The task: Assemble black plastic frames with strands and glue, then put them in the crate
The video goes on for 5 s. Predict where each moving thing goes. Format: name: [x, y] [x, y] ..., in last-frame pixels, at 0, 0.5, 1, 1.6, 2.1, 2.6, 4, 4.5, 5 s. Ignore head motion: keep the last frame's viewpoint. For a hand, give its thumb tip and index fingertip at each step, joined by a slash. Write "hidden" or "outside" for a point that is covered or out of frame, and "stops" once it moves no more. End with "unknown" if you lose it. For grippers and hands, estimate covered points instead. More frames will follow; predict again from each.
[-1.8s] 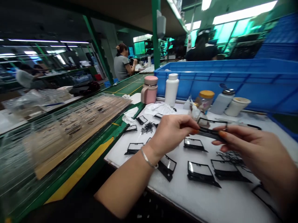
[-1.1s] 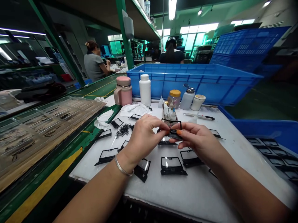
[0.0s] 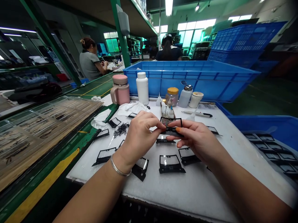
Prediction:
left hand: [162, 127]/[166, 129] [165, 127]/[167, 131] [166, 126]/[164, 120] [166, 126]/[163, 128] [166, 125]/[163, 128] [167, 126]/[163, 127] [175, 133]/[170, 124] [174, 130]/[169, 122] [172, 130]/[170, 123]
right hand: [174, 127]/[169, 125] [170, 129]/[170, 128] [170, 131]/[170, 129] [171, 131]/[170, 128] [171, 130]/[170, 128] [171, 130]/[170, 128] [173, 126]/[166, 131] [171, 131]/[167, 129] [170, 130]/[169, 129]

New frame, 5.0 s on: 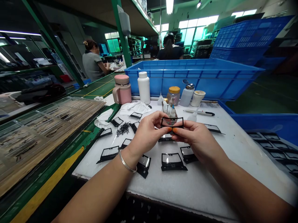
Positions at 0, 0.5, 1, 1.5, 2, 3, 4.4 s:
black plastic frame with clear window: [172, 125] [173, 125] [173, 124] [175, 125] [177, 124] [179, 123] [212, 112]
left hand: [173, 129]/[171, 121] [173, 129]/[171, 121] [172, 128]/[167, 120] [173, 129]/[171, 124] [173, 127]/[171, 125] [171, 126]/[170, 124] [170, 121]/[171, 119]
right hand: [171, 128]/[170, 127] [171, 128]/[172, 128] [178, 122]/[170, 125] [178, 126]/[172, 132] [180, 124]/[173, 129] [181, 121]/[173, 122] [216, 108]/[212, 112]

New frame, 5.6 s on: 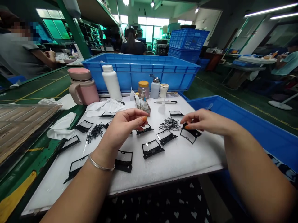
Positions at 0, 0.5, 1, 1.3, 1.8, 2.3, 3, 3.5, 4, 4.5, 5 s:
black plastic frame with clear window: [190, 133] [183, 96] [197, 91] [199, 91] [195, 92] [179, 102] [167, 106] [165, 107] [156, 110] [154, 113] [154, 114]
thin black strand: hidden hidden hidden hidden [167, 122] [166, 105] [153, 104] [153, 116] hidden hidden hidden
left hand: [149, 117]/[149, 116] [135, 107]/[135, 105] [168, 125]/[168, 127] [166, 125]/[166, 128] [165, 122]/[167, 124] [165, 115]/[162, 116] [154, 115]/[150, 116] [153, 120]/[152, 118] [151, 120]/[155, 117] [150, 118]/[153, 118] [150, 120]/[153, 120]
right hand: [185, 126]/[182, 124] [180, 99]/[180, 97] [184, 95]/[186, 94] [184, 95]/[186, 94] [183, 96]/[184, 94] [171, 103]/[169, 102] [166, 106]/[164, 105] [163, 108]/[161, 107] [155, 115]/[153, 117] [152, 123]/[147, 120] [153, 124]/[147, 121]

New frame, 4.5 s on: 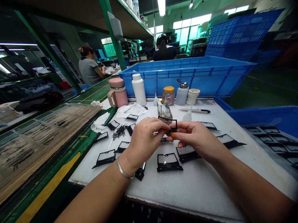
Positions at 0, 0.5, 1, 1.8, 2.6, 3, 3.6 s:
left hand: [168, 129]/[171, 129] [168, 130]/[171, 131] [168, 130]/[171, 130] [166, 126]/[163, 114] stops

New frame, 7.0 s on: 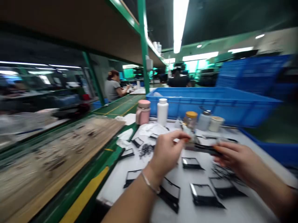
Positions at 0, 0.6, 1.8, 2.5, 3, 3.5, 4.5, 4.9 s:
black plastic frame with clear window: [205, 146] [194, 144] [197, 146] [200, 147] [201, 148] [202, 146] stops
left hand: [187, 139]/[194, 138] [189, 145]/[191, 145] [190, 145]/[191, 148] [192, 147]/[194, 150] [194, 146]/[193, 140] [199, 147]/[196, 145] stops
right hand: [212, 146]/[212, 147] [198, 145]/[194, 143] [201, 147]/[197, 144] [197, 150]/[197, 146] [198, 151]/[200, 146] [200, 149]/[201, 147] [199, 150]/[200, 147] [199, 149]/[198, 146]

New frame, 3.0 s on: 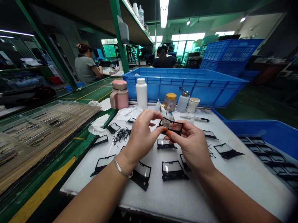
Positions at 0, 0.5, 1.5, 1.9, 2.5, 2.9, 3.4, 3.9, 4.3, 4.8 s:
left hand: [164, 126]/[164, 120] [168, 127]/[166, 125] [168, 127]/[166, 125] [167, 126]/[165, 124] [169, 130]/[166, 120] [171, 131]/[167, 123] [171, 133]/[167, 126] [169, 132]/[165, 121] [165, 120]/[159, 114] [169, 128]/[175, 124]
right hand: [167, 130]/[170, 126] [169, 129]/[171, 126] [169, 129]/[171, 127] [169, 128]/[168, 126] [173, 124]/[167, 132] [173, 125]/[167, 133] [172, 125]/[167, 135] [175, 122]/[166, 129] [180, 120]/[174, 127] [182, 121]/[177, 128]

